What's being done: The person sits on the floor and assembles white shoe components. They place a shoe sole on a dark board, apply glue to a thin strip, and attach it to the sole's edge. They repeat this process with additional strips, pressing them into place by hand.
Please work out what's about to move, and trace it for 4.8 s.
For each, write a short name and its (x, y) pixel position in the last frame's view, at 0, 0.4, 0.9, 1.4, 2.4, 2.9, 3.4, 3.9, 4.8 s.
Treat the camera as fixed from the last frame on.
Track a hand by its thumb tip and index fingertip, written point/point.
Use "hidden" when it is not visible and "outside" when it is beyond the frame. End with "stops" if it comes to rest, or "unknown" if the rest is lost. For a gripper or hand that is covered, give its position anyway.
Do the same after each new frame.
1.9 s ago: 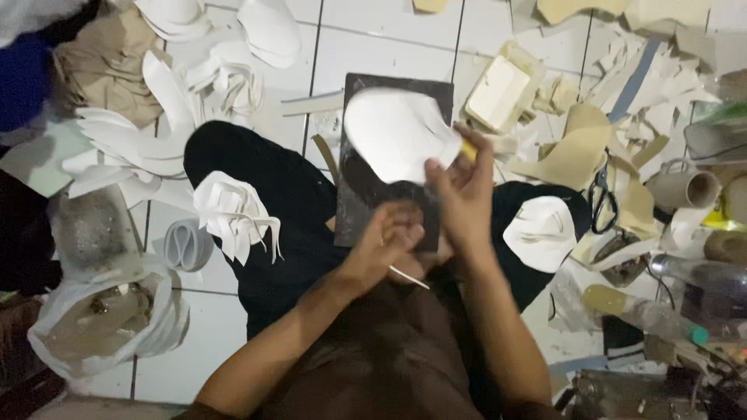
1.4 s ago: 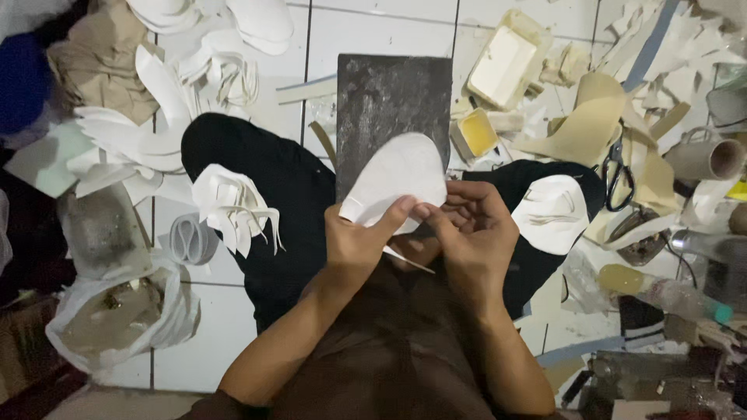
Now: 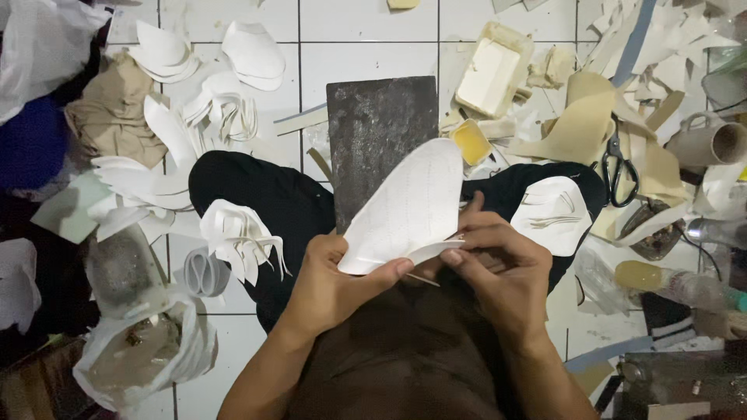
white rounded shoe panel: (409, 210) (404, 212) (412, 212) (408, 179) (366, 159) (359, 158) (358, 162) (359, 165) (354, 168)
hammer with pale handle: hidden hidden hidden hidden (437, 191) (425, 176) (421, 186) (410, 206) (391, 214)
left hand: (403, 266)/(363, 286) (417, 249)/(386, 249) (426, 237)/(394, 243) (408, 197)/(403, 209) (404, 219)/(398, 181) (401, 213)/(394, 180) (386, 225)/(386, 197) (379, 240)/(375, 206) (370, 244)/(364, 217)
right hand: (448, 249)/(461, 245) (444, 245)/(458, 245) (431, 244)/(448, 206) (454, 194)/(483, 151) (446, 199)/(447, 192) (428, 183)/(427, 175) (425, 191)/(419, 175) (414, 211)/(420, 207) (395, 221)/(392, 212)

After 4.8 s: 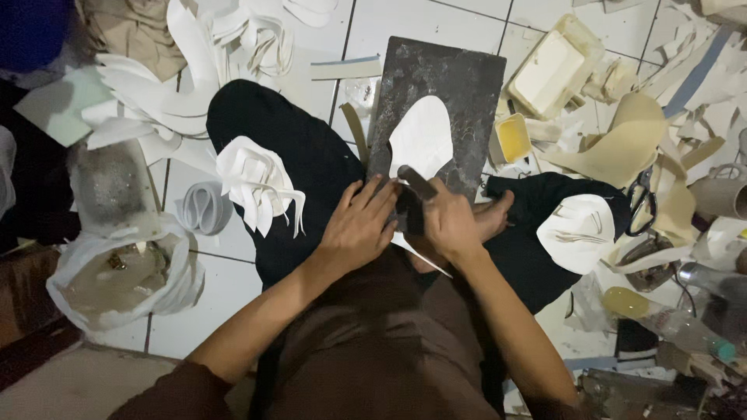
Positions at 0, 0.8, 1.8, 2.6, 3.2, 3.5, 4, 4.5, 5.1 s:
white rounded shoe panel: (421, 141) (416, 134) (413, 136) outside outside stops
hammer with pale handle: (427, 196) (436, 173) (448, 151) (436, 195) (475, 204) (475, 204) (475, 204) (475, 204) (446, 203)
left hand: (399, 222)/(400, 193) (388, 168)/(390, 149) (403, 157)/(381, 118) outside (491, 146)/(496, 155) (508, 209)/(517, 210) (478, 217)/(468, 244) (486, 217)/(494, 231) (384, 176)/(369, 145)
right hand: (427, 204)/(423, 194) (444, 170)/(480, 166) (451, 157)/(436, 149) (444, 202)/(443, 197) (521, 197)/(510, 189) (510, 235)/(495, 216) (583, 269)/(551, 206) (476, 292)/(526, 218) (439, 230)/(459, 200)

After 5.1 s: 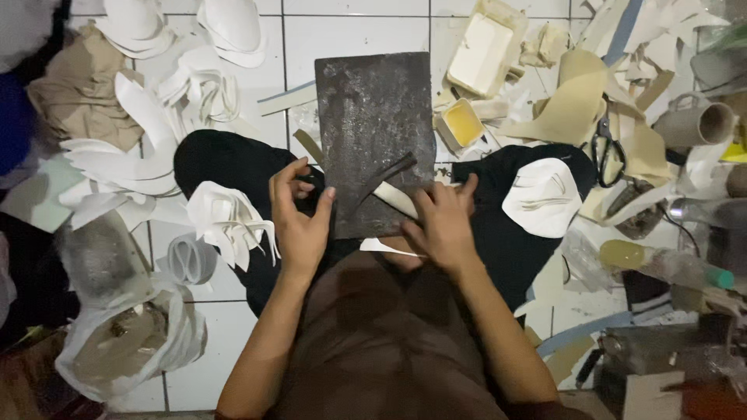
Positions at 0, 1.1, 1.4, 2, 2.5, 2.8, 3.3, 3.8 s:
hammer with pale handle: (398, 201) (490, 306) stops
stack of white shoe panels: (543, 198) (533, 201) (532, 207) (383, 186) (372, 170) (365, 171) stops
bunch of white curved strips: (549, 191) (540, 196) (543, 199) (483, 212) (415, 188) (380, 171) (381, 178) (399, 162)
left hand: (328, 189)/(303, 164) (373, 222)/(371, 251) (414, 217)/(419, 209) (385, 181)/(381, 183) (357, 169)/(347, 147) (340, 174)/(327, 151) (324, 150)/(331, 139) (326, 157)/(364, 201)
right hand: (402, 228)/(413, 195) (533, 185)/(576, 167) (549, 191)/(572, 172) (506, 194)/(503, 164) (430, 172)/(436, 156) (396, 159)/(392, 152) (392, 173)/(402, 164) (396, 175)/(402, 170)

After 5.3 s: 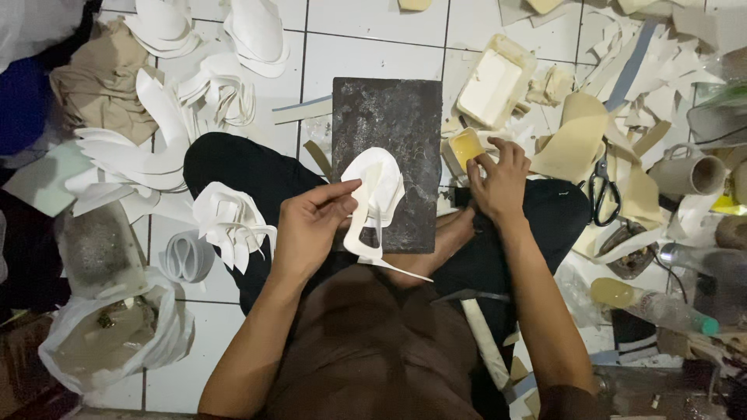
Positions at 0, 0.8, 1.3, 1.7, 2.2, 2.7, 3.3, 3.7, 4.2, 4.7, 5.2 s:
thin white U-shaped strip: (356, 228) (410, 300) (411, 301) (408, 270) (410, 253) (410, 248) (405, 248) (414, 226) (407, 230) (371, 224) (364, 223)
left hand: (354, 200)/(356, 185) (408, 255)/(410, 243) (410, 257)/(411, 245) (391, 235)/(394, 226) (394, 222)/(393, 209) (393, 237)/(393, 231) (392, 225)/(397, 219) (404, 245)/(406, 236) (395, 237)/(397, 228) (358, 210)/(359, 204) (349, 210)/(353, 205)
right hand: (470, 161)/(478, 165) (436, 268)/(422, 241) (456, 279)/(424, 242) (450, 295)/(416, 262) (424, 264)/(438, 228) (421, 276)/(407, 246) (423, 290)/(402, 271) (425, 246)/(453, 222) (410, 263)/(425, 242) (468, 166)/(480, 150) (472, 156)/(476, 157)

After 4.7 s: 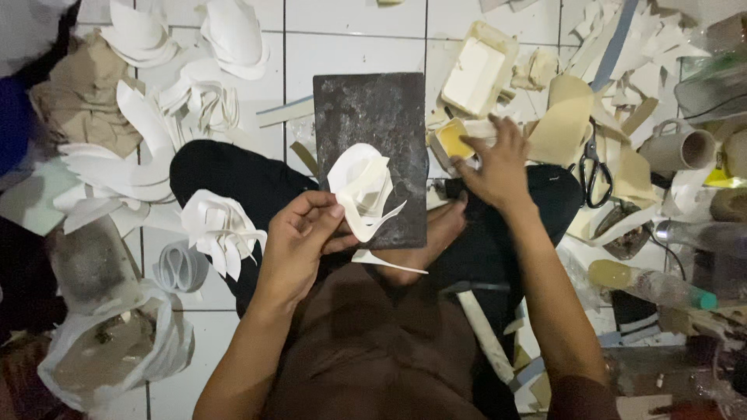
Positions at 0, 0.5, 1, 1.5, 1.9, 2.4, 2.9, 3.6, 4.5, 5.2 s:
thin white U-shaped strip: (356, 222) (349, 222) (366, 213) (377, 221) (376, 219) (385, 220) (387, 222) (384, 224) (382, 237) (370, 218)
left hand: (341, 209)/(343, 203) (333, 209)/(337, 204) (355, 216)/(357, 205) (368, 221)/(371, 210) (367, 213)/(372, 203) (380, 234)/(378, 217) (379, 230)/(382, 213) (380, 240)/(381, 229) (374, 239)/(375, 231) (361, 222)/(363, 218)
right hand: (454, 157)/(465, 141) (458, 148)/(463, 148) (465, 157)/(461, 167) (409, 263)/(382, 240) (395, 263)/(394, 228) (391, 246)/(394, 218) (391, 254)/(382, 215) (391, 249)/(386, 229) (411, 251)/(389, 243) (419, 262)/(403, 265)

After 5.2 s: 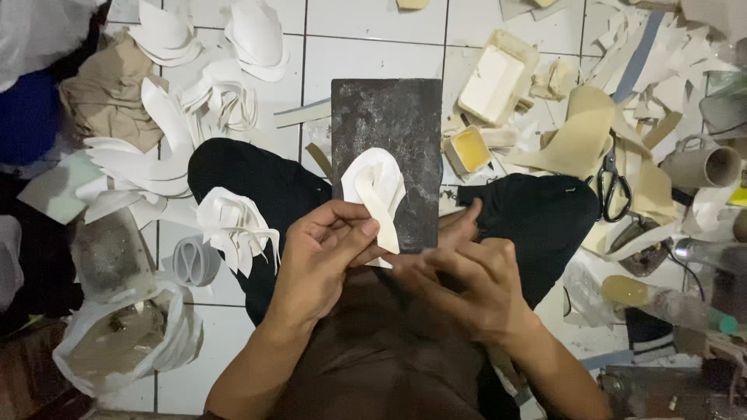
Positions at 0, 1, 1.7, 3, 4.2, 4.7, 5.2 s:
thin white U-shaped strip: (382, 222) (316, 72) (317, 16) stops
thin white U-shaped strip: hidden hidden hidden (368, 179) (408, 299) (411, 297) (411, 260)
left hand: (373, 226)/(375, 222) (314, 84)/(313, 75) (301, 52)/(298, 44) (370, 181)/(361, 179) (406, 262)/(408, 248) (410, 258)/(413, 246) (395, 233)/(397, 223)
right hand: (430, 269)/(413, 270) (487, 229)/(482, 208) (504, 200)/(499, 186) (471, 155)/(473, 156) (439, 268)/(421, 242) (460, 293)/(419, 250) (458, 306)/(414, 268)

